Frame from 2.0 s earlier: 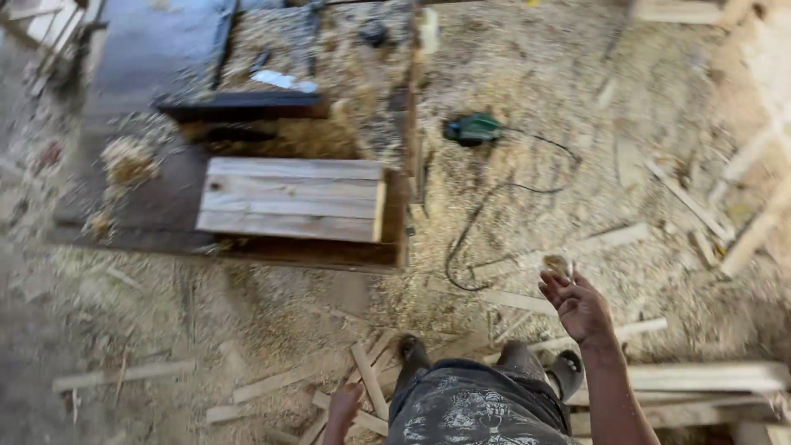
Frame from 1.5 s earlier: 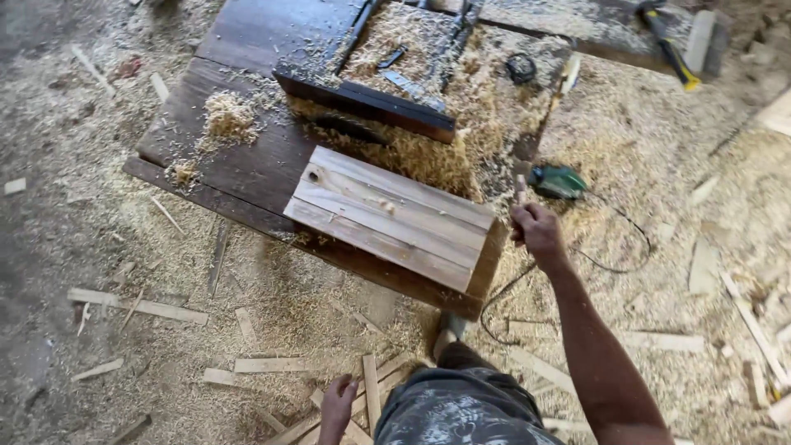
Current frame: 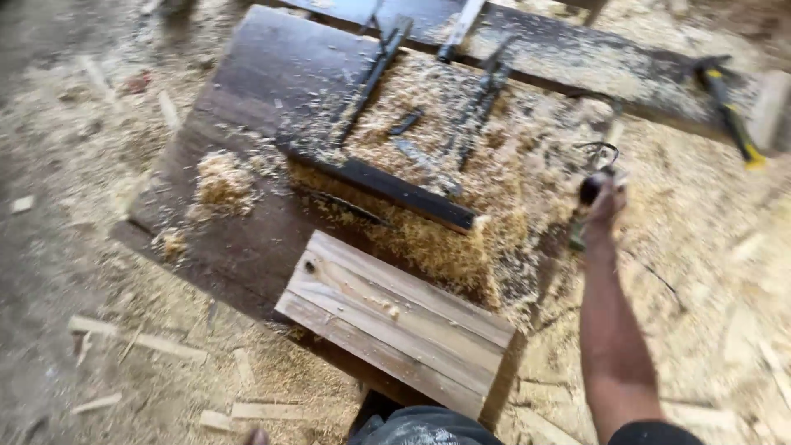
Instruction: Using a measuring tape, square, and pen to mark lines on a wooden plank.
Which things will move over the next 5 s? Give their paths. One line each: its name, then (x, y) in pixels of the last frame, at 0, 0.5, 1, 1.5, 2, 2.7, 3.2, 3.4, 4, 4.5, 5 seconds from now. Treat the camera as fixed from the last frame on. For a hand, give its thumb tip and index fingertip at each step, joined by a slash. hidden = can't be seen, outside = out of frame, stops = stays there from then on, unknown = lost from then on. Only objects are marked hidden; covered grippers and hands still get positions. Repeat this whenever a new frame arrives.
white pen: (619, 180) (431, 331) (383, 323) (477, 416) outside (522, 420) (530, 376) (528, 369) (529, 375) (550, 372) (549, 369)
black tape measure with green blade: (595, 188) (407, 354) (328, 336) (260, 257) (239, 247) (243, 255) (245, 245) (244, 241) (245, 242) (274, 244) (291, 250)
right hand: (587, 178)/(592, 178) (431, 334)/(411, 333) (361, 324)/(357, 333) (461, 385)/(468, 387) outside (500, 405)/(499, 405) (510, 372)/(509, 375) (509, 371)/(510, 368) (513, 372)/(508, 386) (530, 370)/(527, 375) (526, 364)/(527, 370)

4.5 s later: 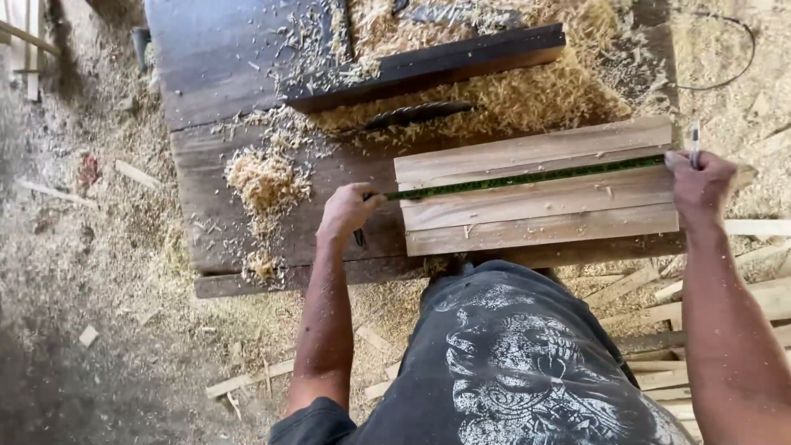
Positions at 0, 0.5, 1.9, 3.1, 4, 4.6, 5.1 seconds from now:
white pen: (695, 143) (691, 142) (670, 166) (664, 179) (685, 196) (679, 194) (671, 198)
black tape measure with green blade: (370, 199) (388, 194) (382, 196) (362, 184) (373, 189) stops
left hand: (384, 199)/(376, 194) (403, 196)/(395, 192) (383, 198)/(372, 190) (378, 185)/(363, 179) (385, 189)/(376, 185) (383, 190)/(374, 186) (381, 192)/(371, 189)
right hand: (670, 156)/(670, 162) (663, 154)/(667, 159) (662, 178)/(648, 174) (657, 192)/(640, 193) (671, 170)/(660, 166) (660, 171)/(653, 164) (653, 175)/(643, 170)

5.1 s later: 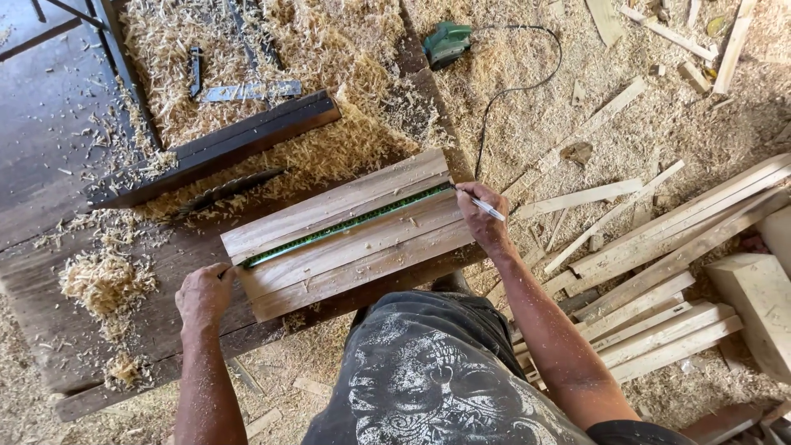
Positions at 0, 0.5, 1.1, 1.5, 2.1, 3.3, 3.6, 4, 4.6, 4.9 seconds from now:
white pen: (484, 206) (443, 209) (294, 275) (293, 278) (295, 274) (328, 251) (403, 264) (473, 257) (536, 216) (511, 211)
black tape measure with green blade: (225, 273) (235, 274) (252, 262) (254, 262) (252, 260) (248, 258) stops
left hand: (238, 270)/(231, 268) (245, 268)/(242, 268) (255, 261)/(252, 261) (255, 262)/(253, 261) (252, 262)/(252, 262) (251, 258)/(250, 258) (250, 256)/(249, 256) (249, 251)/(246, 248) (258, 251)/(252, 248) (259, 254)/(253, 251)
right hand: (463, 191)/(457, 187) (422, 196)/(419, 189) (275, 271)/(271, 265) (274, 271)/(269, 267) (275, 269)/(271, 264) (305, 250)/(306, 251) (379, 257)/(377, 257) (447, 248)/(446, 246) (517, 197)/(516, 194) (490, 188)/(494, 189)

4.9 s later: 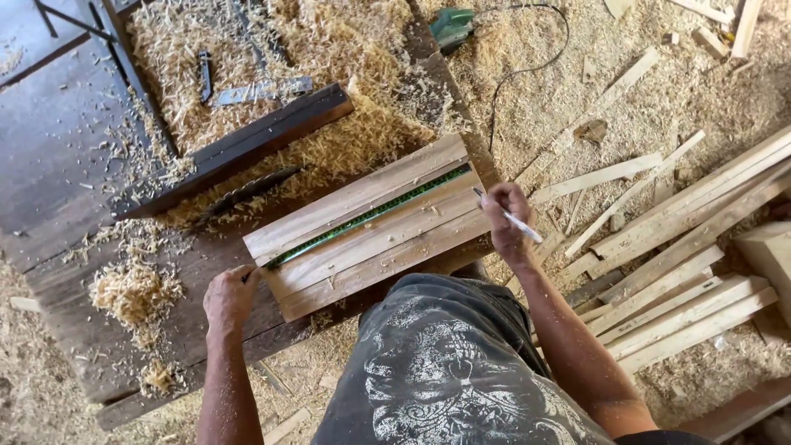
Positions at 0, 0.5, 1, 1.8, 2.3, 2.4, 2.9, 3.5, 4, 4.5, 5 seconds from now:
white pen: (510, 218) (476, 216) (475, 222) (478, 221) (468, 220) (468, 222) (387, 257) (311, 285) (323, 277) stops
black tape measure with green blade: (248, 274) (247, 282) (247, 280) (247, 279) (243, 281) (244, 280) (254, 272) (266, 260) stops
right hand: (488, 196)/(491, 197) (458, 199)/(460, 196) (457, 203)/(460, 198) (460, 201)/(461, 200) (453, 200)/(454, 199) (455, 203)/(456, 202) (367, 246)/(365, 237) (294, 269)/(292, 267) (305, 259)/(305, 258) (301, 258)/(300, 258) (308, 255)/(309, 256)

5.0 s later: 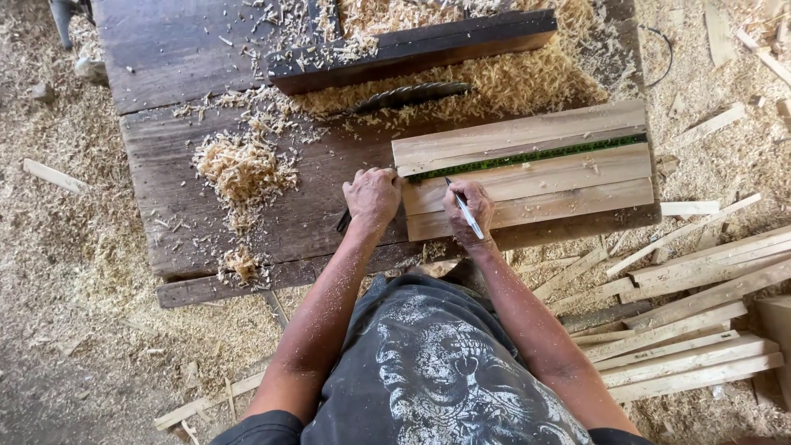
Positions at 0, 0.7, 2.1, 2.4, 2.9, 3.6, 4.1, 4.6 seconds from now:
white pen: (465, 210) (566, 256) (699, 267) (671, 284) (632, 226) (626, 235) (635, 241) (637, 241)
black tape measure with green blade: (395, 182) (300, 225) (657, 96) stops
metal try square with black handle: (375, 32) (375, 32) (375, 32) outside (474, 154) (501, 165) stops
left hand: (403, 179)/(394, 180) (315, 208)/(295, 189) (480, 22)/outside outside (641, 156)/(626, 157) (621, 269)/(643, 194) (635, 267)/(648, 196) (634, 263)/(647, 194)
right hand: (455, 186)/(457, 188) (549, 231)/(543, 235) (686, 257)/(674, 260) (663, 264)/(647, 267) (617, 230)/(606, 226) (608, 234)/(603, 242) (617, 238)/(610, 242) (617, 238)/(610, 240)

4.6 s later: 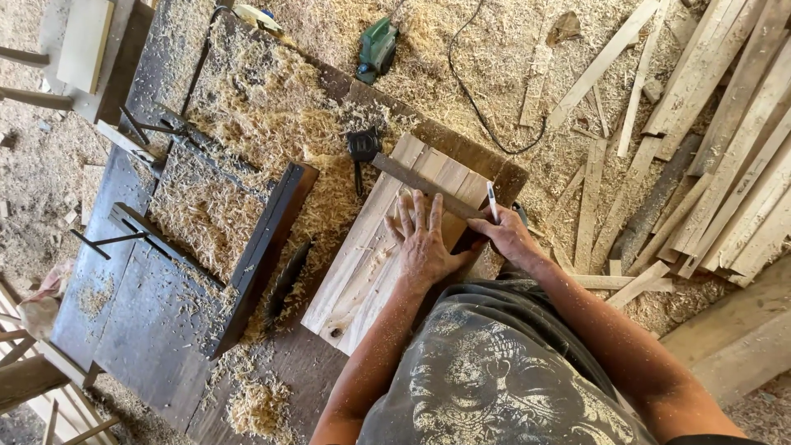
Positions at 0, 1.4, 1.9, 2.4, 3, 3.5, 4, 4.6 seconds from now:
white pen: (492, 203) (425, 161) (464, 188) (504, 214) (498, 202) (499, 213) (509, 213) (497, 206)
right hand: (471, 223)/(474, 224) (411, 162)/(407, 157) (446, 190)/(446, 182) (487, 210)/(486, 209) (476, 195)/(471, 195) (476, 206)/(470, 201) (488, 209)/(488, 212) (478, 226)/(481, 232)

